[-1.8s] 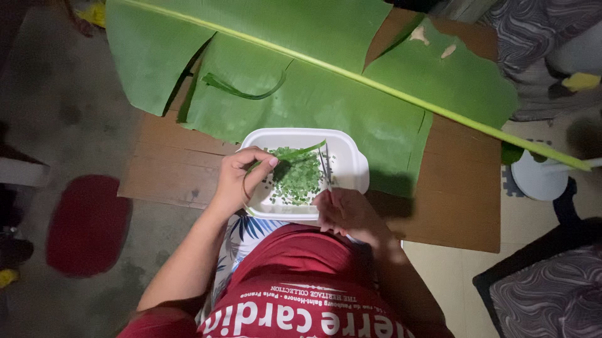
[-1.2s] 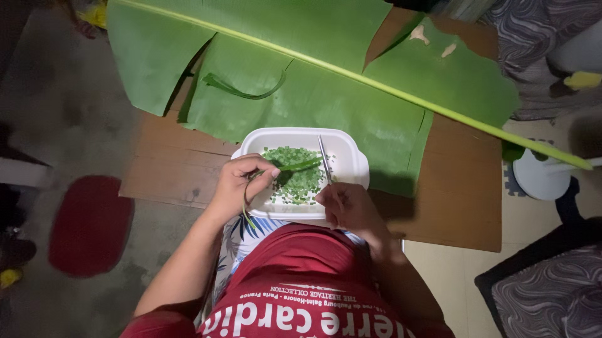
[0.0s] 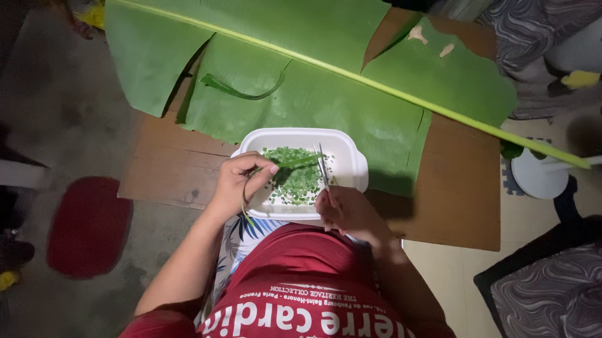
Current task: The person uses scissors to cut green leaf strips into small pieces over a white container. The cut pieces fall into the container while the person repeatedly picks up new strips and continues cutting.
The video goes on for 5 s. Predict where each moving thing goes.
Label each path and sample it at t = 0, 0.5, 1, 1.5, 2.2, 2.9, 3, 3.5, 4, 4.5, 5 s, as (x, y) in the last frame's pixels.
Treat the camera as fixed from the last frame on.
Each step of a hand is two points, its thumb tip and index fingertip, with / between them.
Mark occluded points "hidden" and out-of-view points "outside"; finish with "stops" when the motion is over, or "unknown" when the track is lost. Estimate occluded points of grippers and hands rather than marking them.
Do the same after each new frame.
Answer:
bunch of thin green leaf strips: (277, 167) (279, 168) (280, 169) (281, 168) (283, 168) (284, 169) (284, 168) (284, 169) (286, 170) (290, 190) (280, 169)
left hand: (274, 171)/(274, 170) (276, 173)/(277, 171) (279, 174)/(279, 172) (279, 173)/(279, 172) (281, 173)/(282, 173) (286, 173)/(286, 173) (286, 174)/(287, 173) (287, 173)/(287, 173) (286, 175)/(287, 173) (293, 197)/(294, 196) (270, 174)/(275, 173)
right hand: (322, 204)/(321, 212) (317, 205)/(321, 213) (316, 207)/(317, 212) (318, 215)/(317, 214) (315, 212)/(316, 215) (310, 212)/(316, 218) (309, 211)/(316, 218) (309, 216)/(314, 220) (312, 208)/(315, 214) (312, 193)/(312, 200) (316, 204)/(312, 192)

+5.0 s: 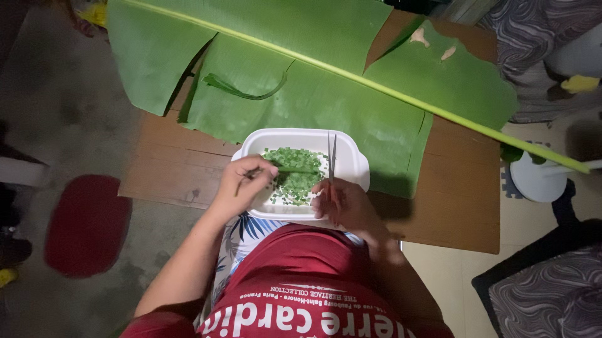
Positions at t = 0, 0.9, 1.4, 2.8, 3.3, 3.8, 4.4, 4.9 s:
orange-handled scissors: (331, 177) (319, 183) (322, 182) (318, 186) (316, 186) (314, 187) (314, 191) (315, 186)
bunch of thin green leaf strips: (281, 170) (279, 163) (281, 165) (283, 166) (285, 168) (285, 168) (286, 169) (288, 185)
left hand: (272, 174)/(276, 174) (272, 165)/(273, 167) (275, 166)/(276, 169) (279, 168)/(281, 170) (284, 170)/(285, 172) (286, 171)/(287, 172) (287, 170)/(288, 172) (292, 185)/(298, 184)
right hand: (317, 205)/(313, 192) (313, 203)/(310, 203) (311, 200)/(311, 204) (312, 202)/(311, 210) (307, 202)/(310, 212) (305, 207)/(309, 213) (303, 213)/(309, 216) (308, 205)/(307, 209)

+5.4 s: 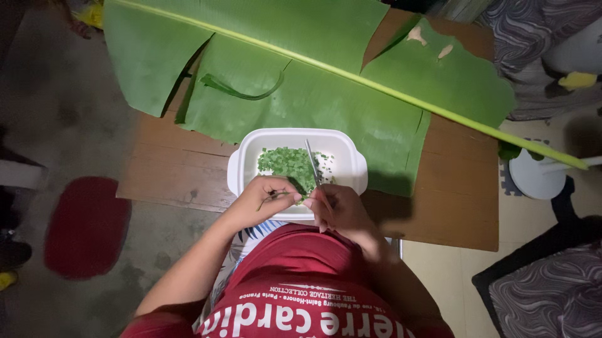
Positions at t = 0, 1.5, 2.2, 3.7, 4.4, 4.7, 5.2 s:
bunch of thin green leaf strips: (293, 195) (277, 160) (286, 166) (288, 167) (289, 169) (289, 170) (301, 196)
left hand: (296, 200)/(296, 201) (261, 163)/(263, 161) (273, 169)/(273, 171) (279, 170)/(282, 170) (282, 172)/(284, 172) (283, 173)/(286, 174) (294, 200)/(297, 199)
right hand: (307, 202)/(311, 209) (311, 214)/(308, 205) (313, 204)/(313, 208) (308, 211)/(312, 215) (306, 215)/(310, 217) (306, 210)/(314, 217) (310, 202)/(315, 210)

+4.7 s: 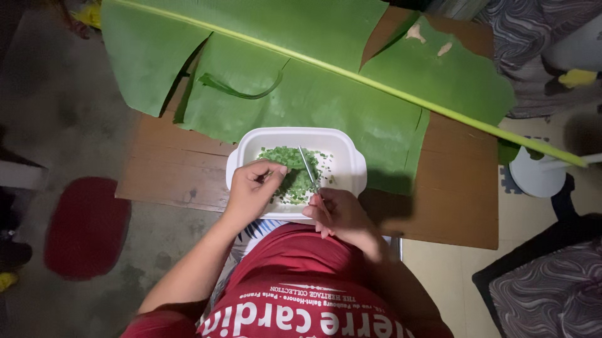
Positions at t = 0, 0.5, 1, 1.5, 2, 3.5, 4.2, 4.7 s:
orange-handled scissors: (314, 188) (321, 183) (328, 179) (331, 179) (317, 186) stops
bunch of thin green leaf strips: (289, 169) (300, 195) (299, 191) (294, 172) stops
left hand: (283, 172)/(285, 173) (294, 199)/(297, 198) (284, 196)/(288, 193) (272, 179)/(275, 176) (273, 172)/(274, 170) (281, 176)/(283, 175) stops
right hand: (306, 209)/(313, 216) (309, 201)/(314, 209) (314, 200)/(318, 206) (322, 203)/(317, 197) (315, 212)/(307, 201) (308, 208)/(314, 215) (308, 210)/(313, 216) (309, 215)/(314, 217)

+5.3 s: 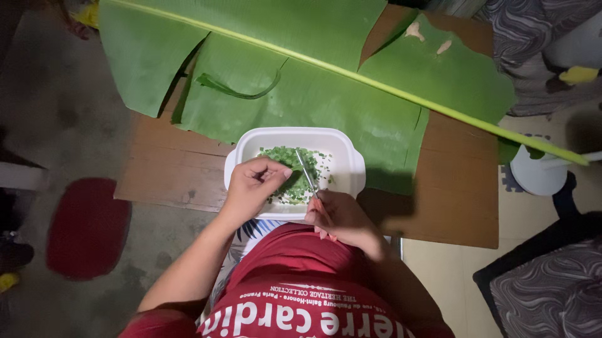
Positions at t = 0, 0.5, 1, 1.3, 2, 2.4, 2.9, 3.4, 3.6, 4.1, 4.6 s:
left hand: (287, 175)/(287, 174) (288, 175)/(289, 175) (290, 176)/(291, 175) (291, 176)/(293, 174) (293, 177)/(295, 176) (294, 176)/(295, 175) (294, 178)/(295, 178) (287, 186)/(272, 186) (257, 139)/(252, 137) (213, 75)/(202, 87) (212, 76)/(208, 72)

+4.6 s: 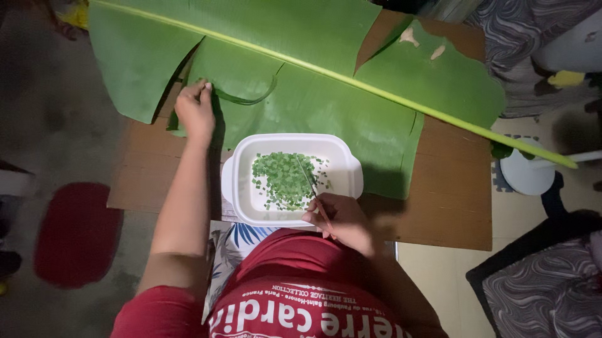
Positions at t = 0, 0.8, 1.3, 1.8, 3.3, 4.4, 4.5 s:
orange-handled scissors: (314, 193) (315, 194) (320, 193) (325, 185) (329, 194) (323, 186) (323, 186)
wide green leaf strip: (219, 93) (227, 95) (290, 174) (298, 199) (272, 168) (276, 176) (276, 176)
left hand: (208, 83)/(203, 79) (216, 78)/(217, 73) (288, 178)/(296, 134) (300, 212)/(304, 188) (250, 173)/(253, 167) (259, 179)/(262, 174) (259, 179)/(261, 174)
right hand: (304, 216)/(311, 217) (303, 217)/(312, 219) (308, 214)/(311, 214) (311, 207)/(311, 209) (319, 223)/(316, 214) (312, 207)/(315, 215) (313, 207)/(315, 214)

